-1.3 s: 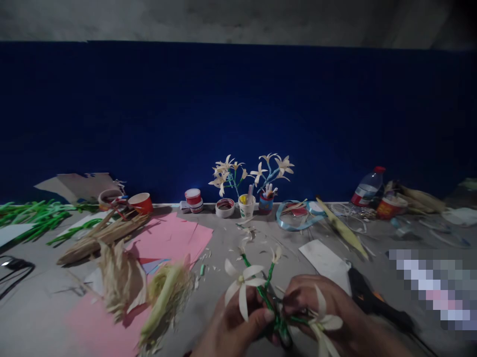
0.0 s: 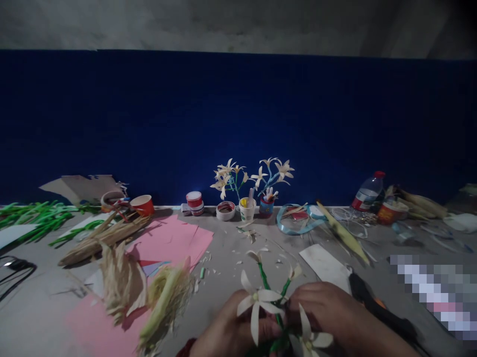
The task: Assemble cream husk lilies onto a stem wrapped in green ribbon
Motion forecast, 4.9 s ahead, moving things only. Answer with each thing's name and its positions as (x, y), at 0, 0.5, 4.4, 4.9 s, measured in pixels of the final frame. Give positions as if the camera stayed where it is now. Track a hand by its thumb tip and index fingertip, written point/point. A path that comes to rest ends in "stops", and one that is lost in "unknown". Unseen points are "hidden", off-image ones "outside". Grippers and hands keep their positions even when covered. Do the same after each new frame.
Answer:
green-wrapped stem with cream husk lilies: (276, 309) (274, 310) (239, 273) (239, 275)
left hand: (289, 329)/(289, 338) (284, 340)/(282, 331) (245, 287)/(245, 285) (244, 290)/(244, 294)
right hand: (305, 335)/(298, 342) (295, 331)/(294, 332) (377, 314)/(370, 303) (385, 302)/(377, 292)

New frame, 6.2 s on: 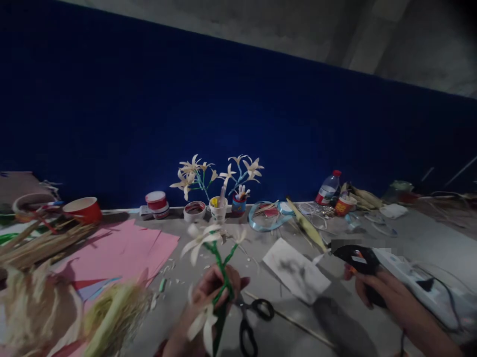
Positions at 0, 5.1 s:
green-wrapped stem with cream husk lilies: (222, 278) (236, 283)
left hand: (230, 290)/(228, 292) (243, 296)/(242, 292)

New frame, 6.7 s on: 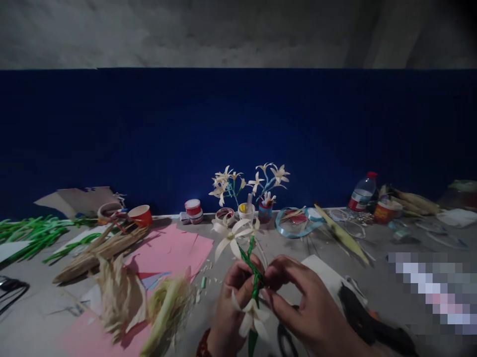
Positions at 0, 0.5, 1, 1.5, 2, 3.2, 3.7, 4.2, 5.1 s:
green-wrapped stem with cream husk lilies: (252, 276) (250, 266) (259, 281) (254, 264) (251, 256) (256, 261) (258, 266) stops
left hand: (257, 279)/(253, 273) (256, 268)/(253, 265) (260, 282)/(257, 277) (261, 274)/(256, 272) (256, 265)/(251, 262) (260, 269)/(257, 266) (260, 277)/(256, 272) (265, 274)/(261, 280) (258, 278)/(258, 277)
right hand: (270, 291)/(268, 284) (268, 278)/(264, 273) (274, 288)/(274, 291) (288, 297)/(277, 308) (276, 304)/(265, 299) (267, 277)/(260, 277) (272, 283)/(264, 282) (273, 283)/(265, 275) (280, 294)/(265, 289)

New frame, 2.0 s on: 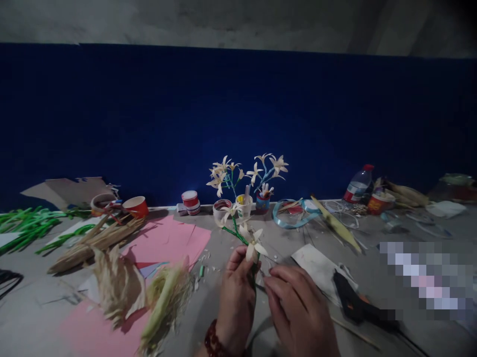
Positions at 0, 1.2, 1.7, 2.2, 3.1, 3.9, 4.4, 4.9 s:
green-wrapped stem with cream husk lilies: (249, 246) (254, 250) (256, 256) (258, 259) (256, 258) (268, 270) (271, 267) (272, 268)
left hand: (254, 254)/(249, 252) (258, 258)/(255, 255) (258, 266)/(254, 261) (263, 263)/(259, 268) (257, 266)/(256, 266) (267, 283)/(269, 277) (268, 281)/(264, 262) (279, 274)/(278, 276)
right hand: (273, 291)/(263, 286) (266, 266)/(258, 266) (270, 271)/(262, 270) (271, 271)/(263, 264) (278, 281)/(264, 276) (283, 283)/(277, 279) (287, 282)/(285, 282) (282, 271)/(288, 272)

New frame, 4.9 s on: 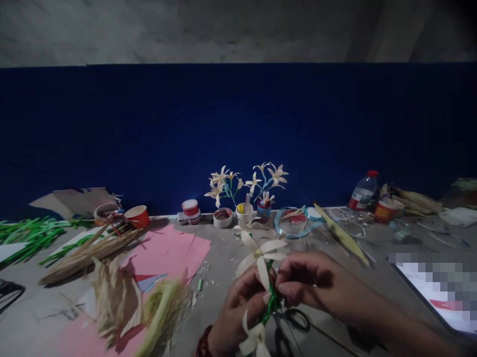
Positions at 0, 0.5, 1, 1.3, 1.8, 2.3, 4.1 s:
green-wrapped stem with cream husk lilies: (268, 288) (258, 266) (255, 259) (255, 262) (250, 271) (246, 276) (251, 292)
left hand: (275, 295)/(275, 296) (265, 278)/(262, 277) (264, 273)/(260, 275) (262, 277)/(257, 274) (256, 282)/(254, 282) (253, 284)/(255, 281) unknown
right hand: (278, 292)/(285, 293) (286, 293)/(276, 291) (275, 282)/(263, 280) (269, 281)/(263, 288) (272, 294)/(265, 306) (269, 297)/(260, 314) (284, 316)/(268, 300)

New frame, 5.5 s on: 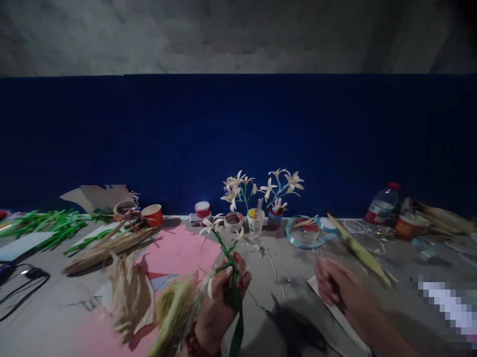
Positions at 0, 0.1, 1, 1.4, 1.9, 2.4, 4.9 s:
green-wrapped stem with cream husk lilies: (233, 268) (233, 269) (237, 276) (238, 277) (236, 279) (235, 277) (231, 269)
right hand: (318, 255)/(325, 276) (303, 262)/(305, 279) (280, 262)/(289, 284) (273, 276)/(283, 282) (272, 280)/(281, 286) (272, 269)/(268, 275) (416, 320)/(410, 316)

